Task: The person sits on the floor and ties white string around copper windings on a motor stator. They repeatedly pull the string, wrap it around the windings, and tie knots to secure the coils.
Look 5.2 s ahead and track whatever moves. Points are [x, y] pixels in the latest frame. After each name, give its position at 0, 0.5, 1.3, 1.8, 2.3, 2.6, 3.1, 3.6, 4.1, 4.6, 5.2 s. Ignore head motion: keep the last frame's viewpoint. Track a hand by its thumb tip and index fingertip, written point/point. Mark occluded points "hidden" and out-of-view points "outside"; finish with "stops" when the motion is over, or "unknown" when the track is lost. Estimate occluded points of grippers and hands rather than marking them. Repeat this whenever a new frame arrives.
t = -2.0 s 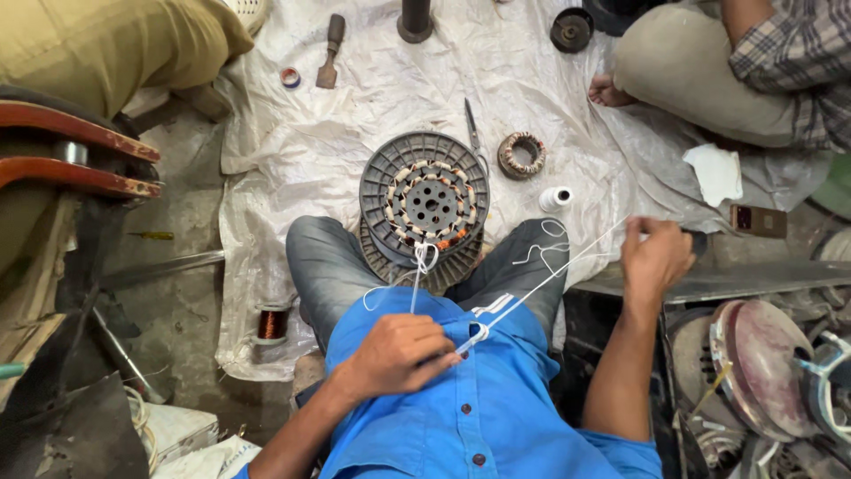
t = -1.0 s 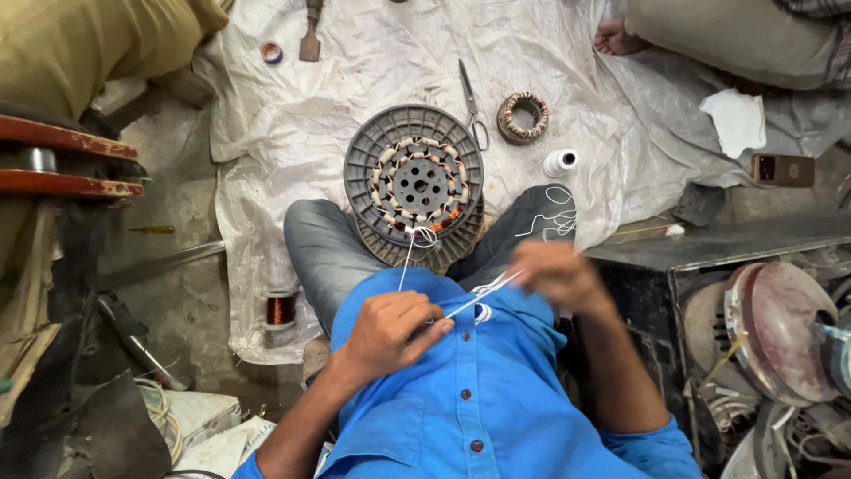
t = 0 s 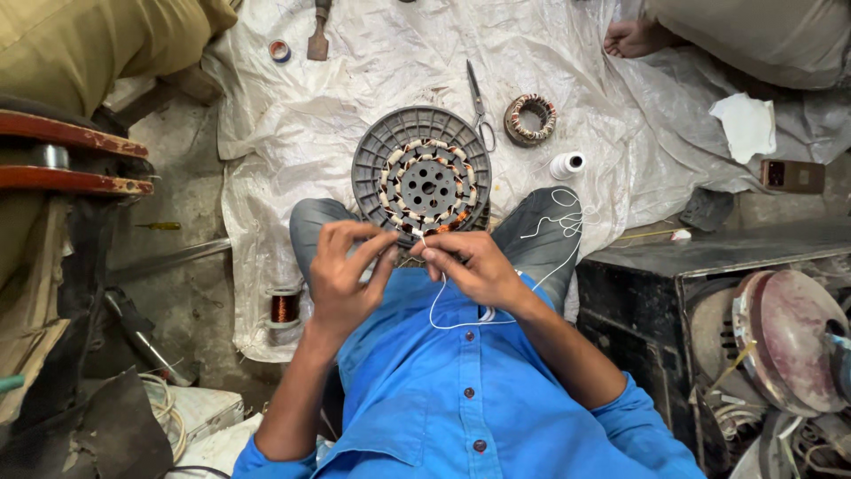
white string: [459, 323] [464, 324] [471, 326] [466, 322] [498, 322] [497, 323] [490, 319] [485, 321] stops
left hand: [400, 253]/[400, 240] [415, 240]/[415, 226] [415, 241]/[424, 228] [429, 249]/[430, 236] [453, 305]/[454, 295] [450, 299]/[448, 288] [444, 276]/[440, 262] [444, 282]/[445, 271] [439, 277]/[439, 273] [438, 278]/[443, 274] [418, 262]/[424, 259]
right hand: [428, 254]/[416, 252] [439, 240]/[426, 241] [453, 256]/[441, 254] [458, 292]/[443, 287] [521, 215]/[527, 209] [526, 231]/[530, 222] [527, 222]/[523, 215] [484, 256]/[488, 244] [467, 278]/[467, 251] [469, 250]/[476, 240] [479, 204]/[485, 199]

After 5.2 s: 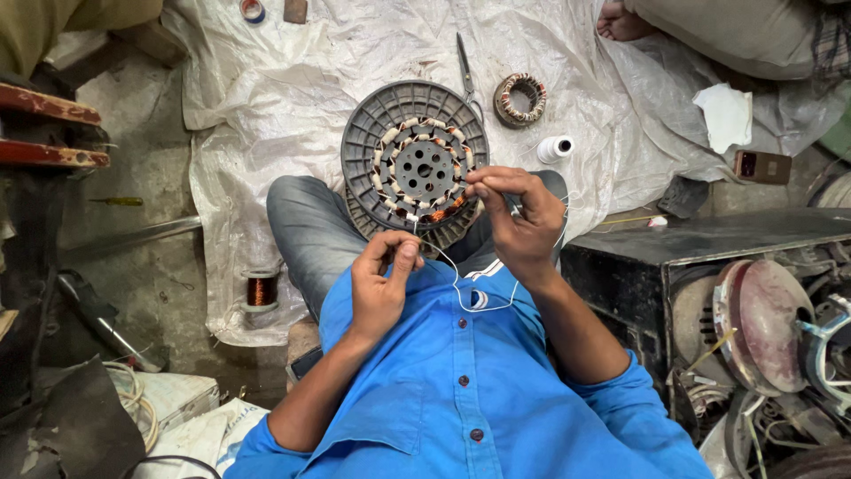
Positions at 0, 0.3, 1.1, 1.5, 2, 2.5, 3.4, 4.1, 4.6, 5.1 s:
white string: [479, 310] [476, 308] [475, 307] [478, 307] [482, 306] [422, 271] [466, 296] [480, 230] [466, 233] [449, 262]
left hand: [411, 246]/[416, 243] [416, 247]/[418, 243] [424, 249]/[423, 246] [434, 247]/[427, 237] [437, 235]/[447, 222] [454, 287]/[460, 272] [460, 331]/[467, 324] [375, 250]/[405, 257] [411, 259]/[426, 259] [398, 252]/[412, 247]
right hand: [480, 187]/[486, 181] [475, 177]/[484, 174] [470, 177]/[479, 176] [448, 171]/[451, 163] [440, 175]/[442, 162] [421, 366]/[410, 343] [451, 236]/[442, 236] [597, 189]/[592, 180] [483, 217]/[489, 198] [459, 242]/[452, 239]

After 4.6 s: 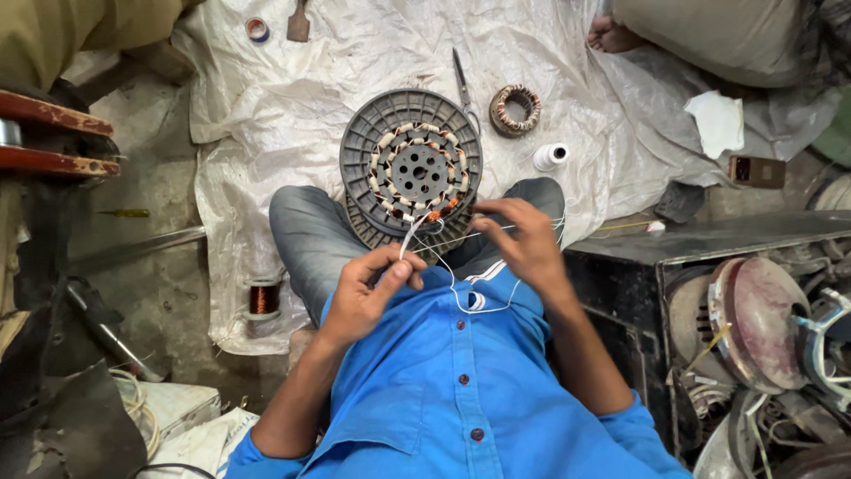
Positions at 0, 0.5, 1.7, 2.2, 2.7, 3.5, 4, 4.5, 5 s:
white string: [459, 241] [443, 270] [459, 256] [454, 253] [429, 249] [397, 243] [371, 239] [433, 280] [431, 282]
left hand: [405, 267]/[420, 267] [392, 261]/[406, 255] [372, 265]/[390, 261] [396, 247]/[410, 248] [212, 295]/[248, 272] [33, 173]/[79, 181] [53, 202]/[64, 205] [398, 228]/[386, 209] [416, 230]/[417, 211]
right hand: [476, 226]/[481, 207] [452, 250]/[445, 247] [535, 231]/[530, 229] [546, 324]/[531, 320] [540, 231]/[546, 221] [540, 303]/[540, 299] [599, 270]/[601, 264] [450, 246]/[448, 231] [463, 242]/[463, 240]

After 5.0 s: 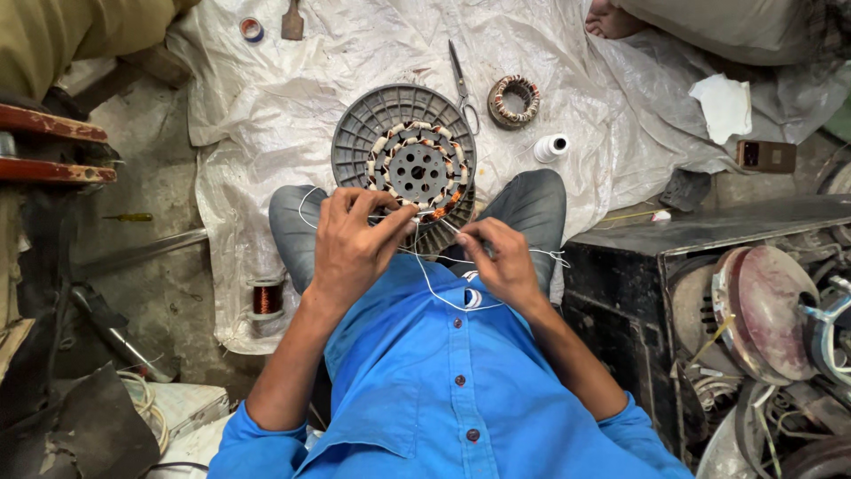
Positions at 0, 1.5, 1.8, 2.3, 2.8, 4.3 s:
left hand: [411, 228]/[411, 208] [398, 213]/[383, 203] [410, 231]/[393, 220] [406, 214]/[399, 210] [427, 177]/[441, 157] [422, 209]/[430, 175]
right hand: [461, 238]/[461, 235] [480, 270]/[483, 256] [453, 244]/[455, 212] [464, 241]/[453, 239] [461, 243]/[451, 242] [463, 219]/[452, 225]

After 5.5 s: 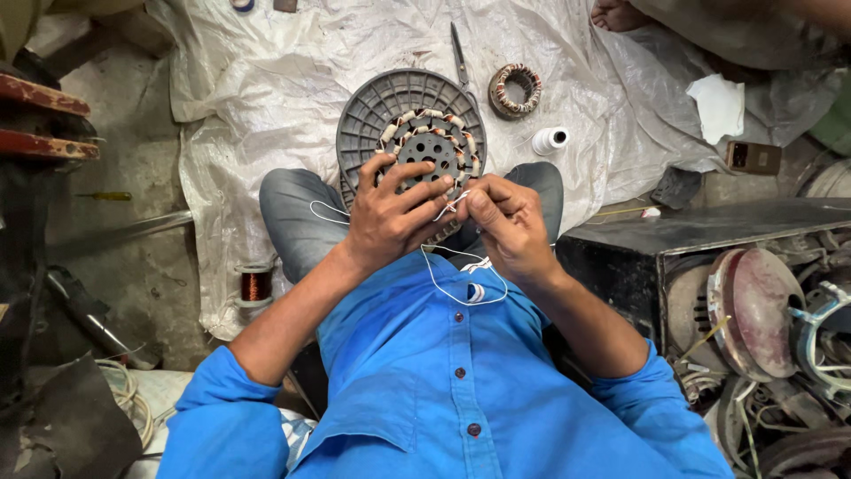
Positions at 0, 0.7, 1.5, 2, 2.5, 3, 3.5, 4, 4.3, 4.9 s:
white string: [439, 266] [447, 236] [476, 240] [488, 239] [474, 257] [487, 208] [513, 199] [491, 219] [491, 258] [476, 237]
left hand: [452, 223]/[446, 198] [332, 117]/[346, 139] [405, 196]/[408, 202] [404, 204]/[411, 202] [412, 226]/[419, 223] [400, 231]/[406, 225] [395, 231]/[402, 228] [402, 248]/[409, 245] [411, 235]/[413, 221] [427, 236]/[433, 209]
right hand: [476, 197]/[463, 209] [570, 231]/[548, 246] [560, 212]/[578, 196] [633, 261]/[606, 249] [474, 233]/[491, 200] [657, 161]/[681, 149] [703, 167]/[688, 170] [451, 255]/[449, 239] [512, 296]/[506, 280] [450, 274]/[443, 259]

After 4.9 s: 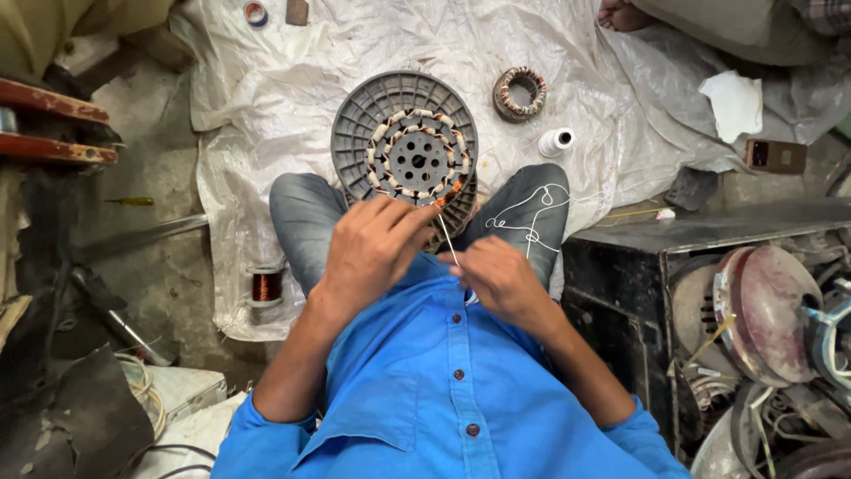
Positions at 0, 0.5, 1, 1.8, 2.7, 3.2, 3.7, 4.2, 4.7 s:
white string: [479, 239] [482, 288] [509, 253] [511, 258] [467, 288] [466, 255] [487, 255] [474, 249] [433, 237]
left hand: [429, 237]/[435, 211] [443, 276]/[458, 251] [403, 225]/[407, 205] [405, 216]/[417, 193] [409, 308]/[384, 301] [387, 291]/[363, 290] [382, 301]/[374, 296] [360, 274]/[351, 267] [435, 253]/[442, 248]
right hand: [453, 276]/[446, 261] [491, 274]/[471, 266] [443, 233]/[431, 225] [417, 256]/[410, 246] [530, 219]/[537, 216] [642, 193]/[646, 191] [793, 163]/[776, 162] [731, 164]/[723, 158] [487, 233]/[495, 221]

